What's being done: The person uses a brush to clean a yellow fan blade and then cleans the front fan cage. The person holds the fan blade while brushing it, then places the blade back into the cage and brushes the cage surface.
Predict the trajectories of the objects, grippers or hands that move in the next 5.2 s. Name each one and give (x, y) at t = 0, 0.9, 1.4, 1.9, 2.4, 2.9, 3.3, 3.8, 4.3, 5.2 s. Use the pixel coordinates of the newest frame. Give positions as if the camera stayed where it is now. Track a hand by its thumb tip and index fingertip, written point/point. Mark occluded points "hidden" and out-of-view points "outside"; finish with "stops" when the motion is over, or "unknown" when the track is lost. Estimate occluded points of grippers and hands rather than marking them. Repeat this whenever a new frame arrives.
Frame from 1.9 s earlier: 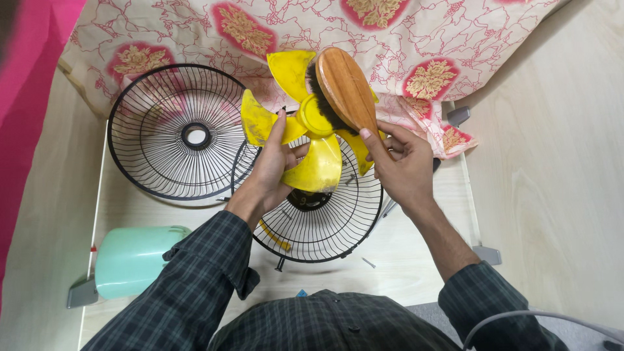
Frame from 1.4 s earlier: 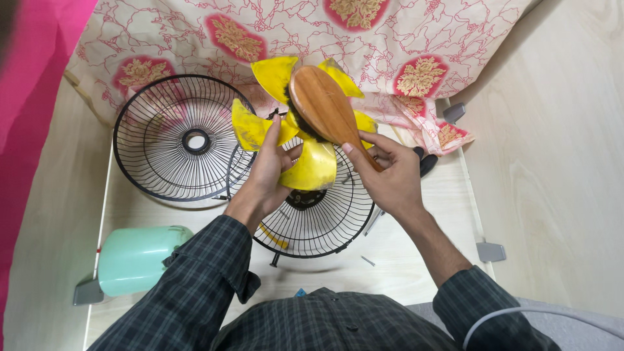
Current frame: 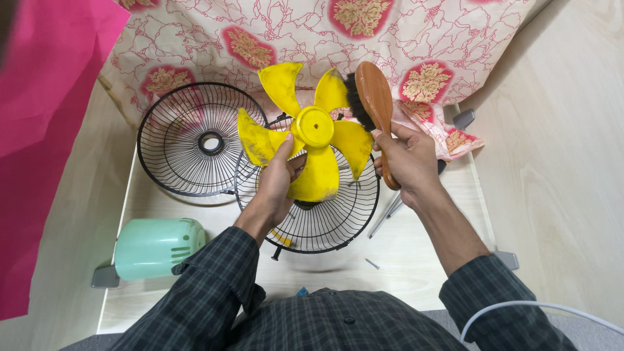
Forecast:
yellow fan blade: (313, 127) (317, 131) (323, 141) (315, 142) (305, 139) (327, 125) (334, 126) (334, 125) (308, 120) (276, 87)
wooden brush with black bristles: (374, 107) (331, 104) (317, 94) (316, 104) (306, 119) (291, 138) (273, 130) (284, 131) (304, 137) (316, 135)
left hand: (288, 141)/(301, 145) (322, 148)/(323, 148) (340, 176)/(338, 162) (332, 176)/(330, 162) (317, 174)/(321, 163) (319, 188)/(319, 157) (319, 193)/(324, 168) (315, 204)/(323, 172) (298, 167)/(310, 160) (231, 103)/(285, 94)
right hand: (375, 132)/(375, 126) (353, 141)/(362, 114) (328, 119)/(333, 93) (322, 140)/(326, 111) (320, 164)/(320, 126) (327, 189)/(314, 138) (313, 179)/(299, 129) (324, 177)/(311, 131) (349, 182)/(330, 136) (338, 171)/(342, 160)

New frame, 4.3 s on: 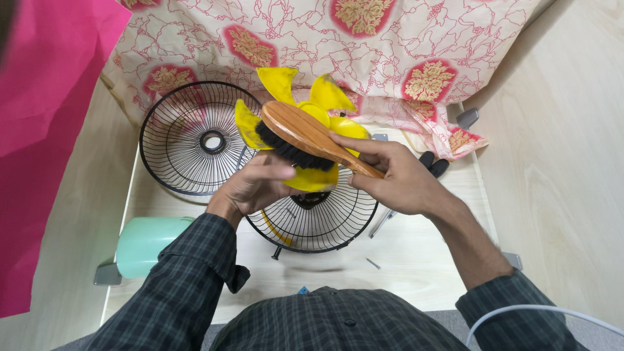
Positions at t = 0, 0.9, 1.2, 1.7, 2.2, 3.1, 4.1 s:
yellow fan blade: (308, 119) (276, 85) (253, 74) (261, 89) (266, 107) (277, 113) (291, 128)
wooden brush with black bristles: (304, 137) (316, 134) (305, 153) (306, 156) (341, 127) (338, 114) (368, 87)
left hand: (297, 166)/(310, 159) (230, 101)/(286, 93) (202, 93)/(259, 81) (227, 108)/(274, 97) (280, 139)/(272, 134) (262, 127)/(281, 134) (265, 137)/(291, 146)
right hand: (349, 182)/(330, 136) (338, 171)/(342, 160) (337, 187)/(339, 174) (336, 189)/(337, 176) (363, 162)/(362, 157) (361, 152)/(360, 141) (380, 117)/(394, 107)

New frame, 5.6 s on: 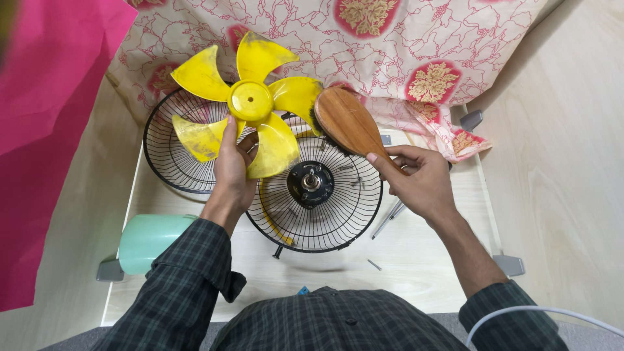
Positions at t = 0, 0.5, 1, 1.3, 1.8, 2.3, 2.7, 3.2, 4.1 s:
yellow fan blade: (250, 100) (257, 101) (261, 91) (253, 88) (259, 99) (292, 125) (311, 124) (320, 127) (317, 135)
wooden brush with black bristles: (351, 126) (349, 119) (307, 148) (306, 149) (314, 134) (302, 127) (277, 113) (284, 127) (323, 89)
left hand: (228, 120)/(249, 116) (236, 125)/(254, 120) (243, 113)/(270, 112) (234, 116)/(262, 108) (243, 122)/(262, 115) (312, 163)/(309, 145) (333, 178)/(329, 155) (327, 180)/(322, 154) (332, 180)/(297, 112)
right hand: (373, 160)/(379, 154) (368, 154)/(374, 145) (335, 180)/(342, 169) (330, 182)/(338, 174) (337, 168)/(345, 159) (333, 165)/(336, 144) (307, 158)/(308, 118) (320, 160)/(317, 132) (339, 126)/(343, 99)

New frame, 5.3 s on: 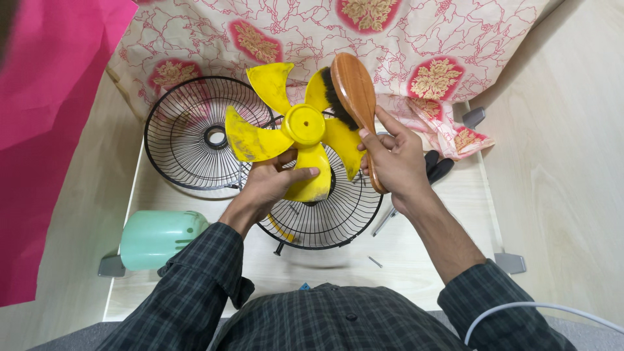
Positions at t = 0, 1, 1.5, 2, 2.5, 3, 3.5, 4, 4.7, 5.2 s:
yellow fan blade: (304, 125) (309, 128) (295, 127) (240, 106) (278, 120) (282, 122) (243, 105) (256, 102) (255, 103) (256, 109)
wooden brush with black bristles: (355, 99) (355, 90) (346, 94) (335, 131) (315, 105) (309, 110) (311, 137) (302, 140) (302, 138) (332, 119)
left hand: (314, 173)/(305, 145) (317, 177)/(312, 153) (309, 172)/(299, 151) (261, 133)/(260, 128) (288, 164)/(288, 155) (297, 159)/(295, 143) (251, 127)/(271, 127) (256, 114)/(277, 109) (277, 122)/(287, 116) (255, 123)/(287, 122)
right hand: (360, 133)/(370, 103) (357, 126)/(372, 93) (352, 128)/(367, 97) (354, 164)/(359, 143) (337, 146)/(344, 116) (328, 147)/(336, 119) (332, 173)/(337, 141) (322, 180)/(327, 146) (323, 173)/(327, 139) (349, 151)/(355, 122)

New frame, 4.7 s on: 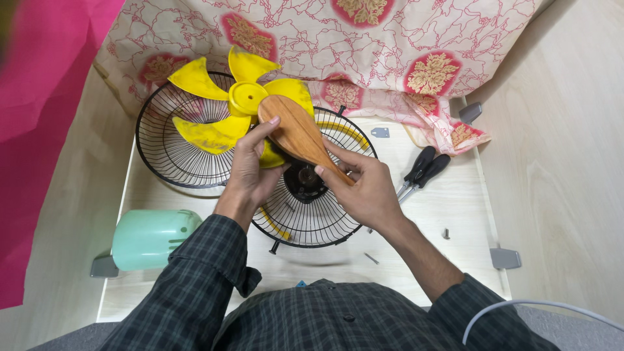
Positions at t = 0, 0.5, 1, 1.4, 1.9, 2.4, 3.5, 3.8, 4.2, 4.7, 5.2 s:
yellow fan blade: (249, 99) (250, 106) (244, 101) (258, 111) (269, 119) (292, 125) (296, 135) (304, 138) (292, 128) (296, 137) (300, 141)
wooden brush with black bristles: (297, 136) (327, 116) (337, 115) (316, 121) (340, 127) (339, 123) (319, 116) (330, 99) (280, 117) (284, 102) (296, 87)
left hand: (272, 119)/(282, 113) (249, 120)/(282, 119) (228, 117)/(262, 114) (244, 127)/(275, 124) (258, 131)/(286, 133) (279, 139)/(303, 140) (284, 148)/(301, 150) (290, 150)/(306, 155) (297, 147)/(306, 148) (309, 160)/(317, 158) (319, 164)/(322, 154)
right hand: (319, 171)/(323, 137) (345, 149)/(352, 119) (358, 150)/(365, 120) (343, 161)/(346, 130) (361, 163)/(366, 141) (358, 161)/(367, 146) (333, 152)/(338, 123) (340, 131)/(339, 105) (300, 152)/(301, 109) (302, 146)/(307, 118) (299, 117)/(308, 83)

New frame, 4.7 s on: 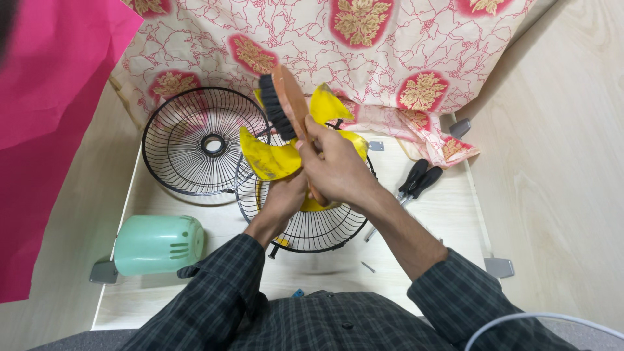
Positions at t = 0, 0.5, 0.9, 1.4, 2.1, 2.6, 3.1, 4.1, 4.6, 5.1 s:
yellow fan blade: (297, 144) (301, 149) (303, 121) (321, 135) (317, 122) (308, 119) (331, 124) (330, 115) (295, 116) (245, 106)
wooden brush with black bristles: (289, 110) (300, 96) (282, 132) (280, 122) (278, 107) (370, 110) (377, 132) (392, 136) (373, 136) (324, 135)
left hand: (310, 166)/(317, 165) (319, 169)/(322, 162) (307, 166)/(304, 154) (320, 185)/(318, 172) (321, 165)/(323, 152) (304, 156)/(310, 145) (303, 158)/(304, 115) (273, 130)/(238, 126) (296, 123)/(320, 124) (260, 110)/(272, 108)
right hand: (304, 149)/(309, 126) (302, 122)/(311, 94) (314, 168)/(306, 132) (312, 165)/(305, 131) (314, 162)/(309, 126) (347, 122)/(359, 141) (358, 118)/(341, 134) (376, 123)/(360, 125) (352, 130)/(336, 135) (339, 149)/(336, 154)

